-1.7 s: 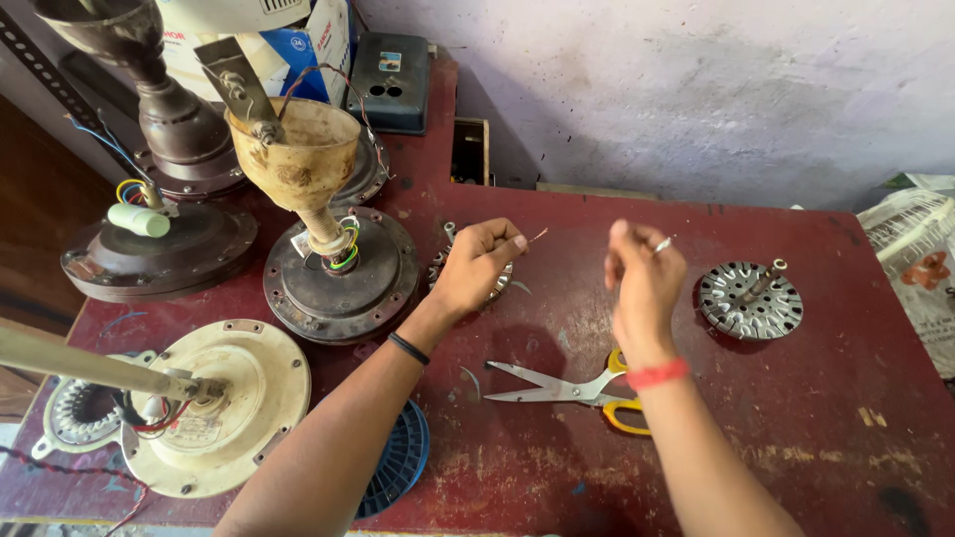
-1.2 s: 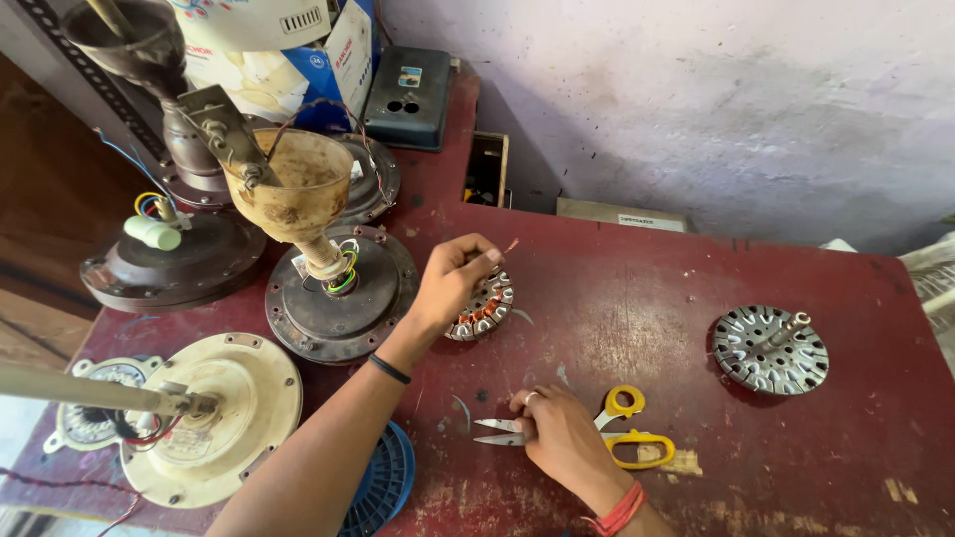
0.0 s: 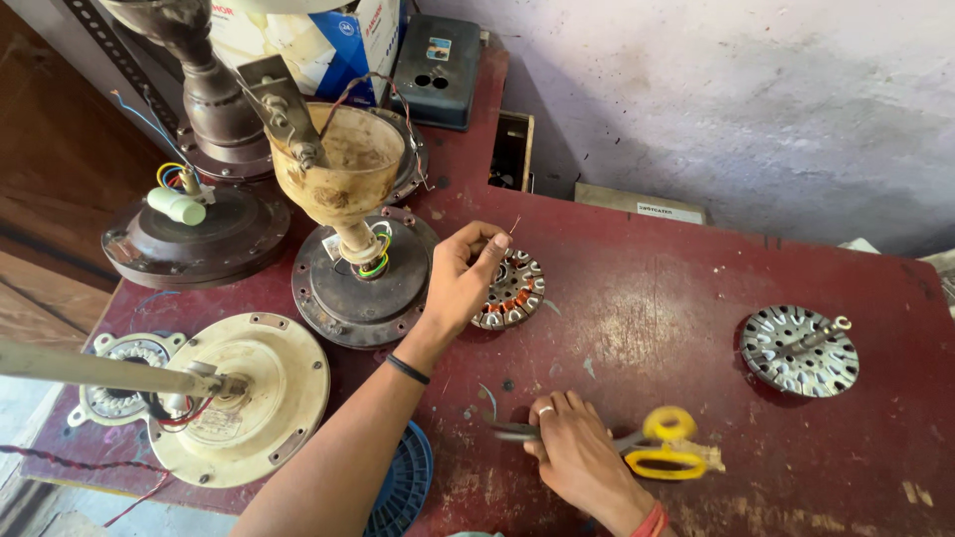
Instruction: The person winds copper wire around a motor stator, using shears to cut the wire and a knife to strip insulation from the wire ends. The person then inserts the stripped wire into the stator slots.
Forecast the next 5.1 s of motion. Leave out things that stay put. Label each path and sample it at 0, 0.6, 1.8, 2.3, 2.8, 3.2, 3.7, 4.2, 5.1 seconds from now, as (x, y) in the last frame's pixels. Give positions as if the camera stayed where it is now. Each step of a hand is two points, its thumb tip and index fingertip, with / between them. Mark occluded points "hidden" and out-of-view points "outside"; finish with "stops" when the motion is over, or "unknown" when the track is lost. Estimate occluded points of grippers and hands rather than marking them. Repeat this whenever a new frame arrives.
yellow-handled shears: (615, 443) (631, 417) (617, 355) (685, 350) (670, 309) (661, 286) (655, 289) (658, 294) (620, 342)
thin copper wire: (510, 230) (517, 246) (535, 296) (514, 264) (539, 329) (534, 340) (532, 345) (533, 350) (547, 258)
left hand: (505, 238)/(508, 245) (507, 250)/(511, 261) (541, 304)/(538, 311) (509, 265)/(514, 273) (533, 322)/(520, 332) (531, 332)/(514, 340) (526, 340)/(519, 347) (530, 340)/(523, 350) (535, 262)/(530, 258)
right hand: (534, 446)/(538, 426) (571, 371)/(560, 370) (546, 302)/(557, 331) (701, 268)/(678, 297) (553, 333)/(595, 323) (537, 351)/(587, 328) (535, 360)/(582, 334) (538, 360)/(577, 343) (565, 280)/(594, 319)

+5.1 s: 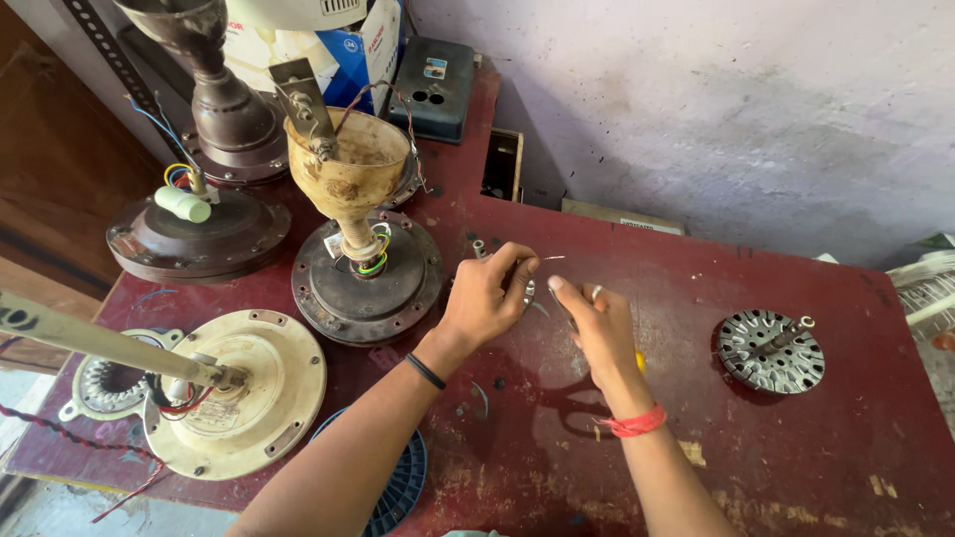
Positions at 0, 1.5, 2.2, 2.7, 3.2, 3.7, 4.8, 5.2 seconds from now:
yellow-handled shears: (612, 337) (655, 274) (668, 327) (633, 317) (649, 317) (634, 419) (619, 420) (617, 429)
thin copper wire: (546, 260) (526, 319) (506, 270) (538, 288) (535, 291) (535, 276) (523, 258) (532, 264)
left hand: (535, 263)/(530, 260) (521, 313)/(511, 316) (504, 261)/(504, 266) (530, 276)/(527, 287) (531, 283)/(527, 288) (529, 266)/(528, 273) (515, 258)/(521, 268) (525, 262)/(529, 272)
right hand: (561, 282)/(587, 318) (533, 329)/(572, 310) (549, 360)/(583, 348) (538, 295)/(570, 301) (539, 301)/(563, 305) (546, 353)/(561, 357) (655, 463)/(649, 406) (653, 471)/(626, 424)

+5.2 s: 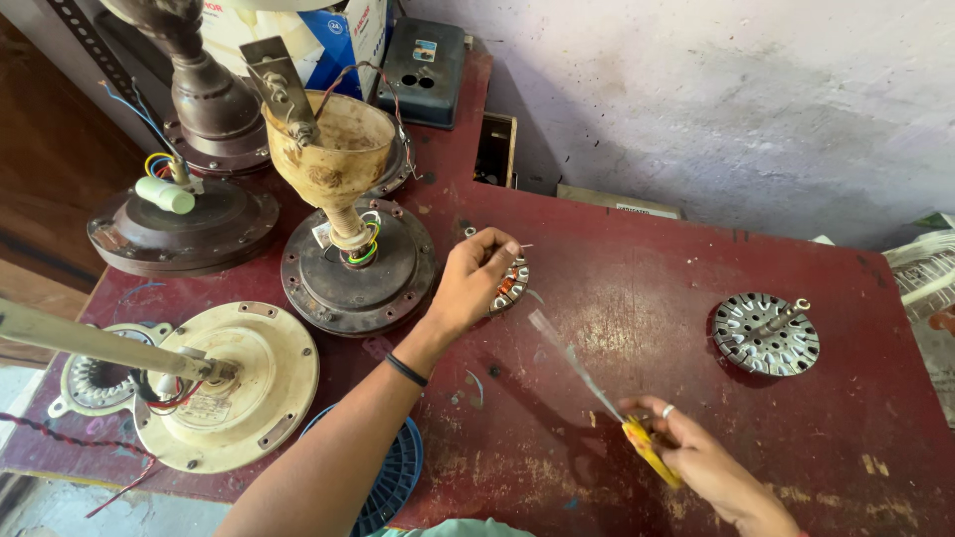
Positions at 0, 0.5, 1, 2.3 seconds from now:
yellow-handled shears: (612, 410) (600, 384) (586, 378) (597, 342)
thin copper wire: (522, 246) (577, 286) (581, 306) (548, 270)
left hand: (515, 245)/(519, 254) (572, 284)/(565, 294) (580, 302)/(573, 309) (541, 263)/(541, 275)
right hand: (648, 452)/(621, 405) (571, 410)/(582, 394) (562, 397)/(582, 392) (587, 333)/(592, 322)

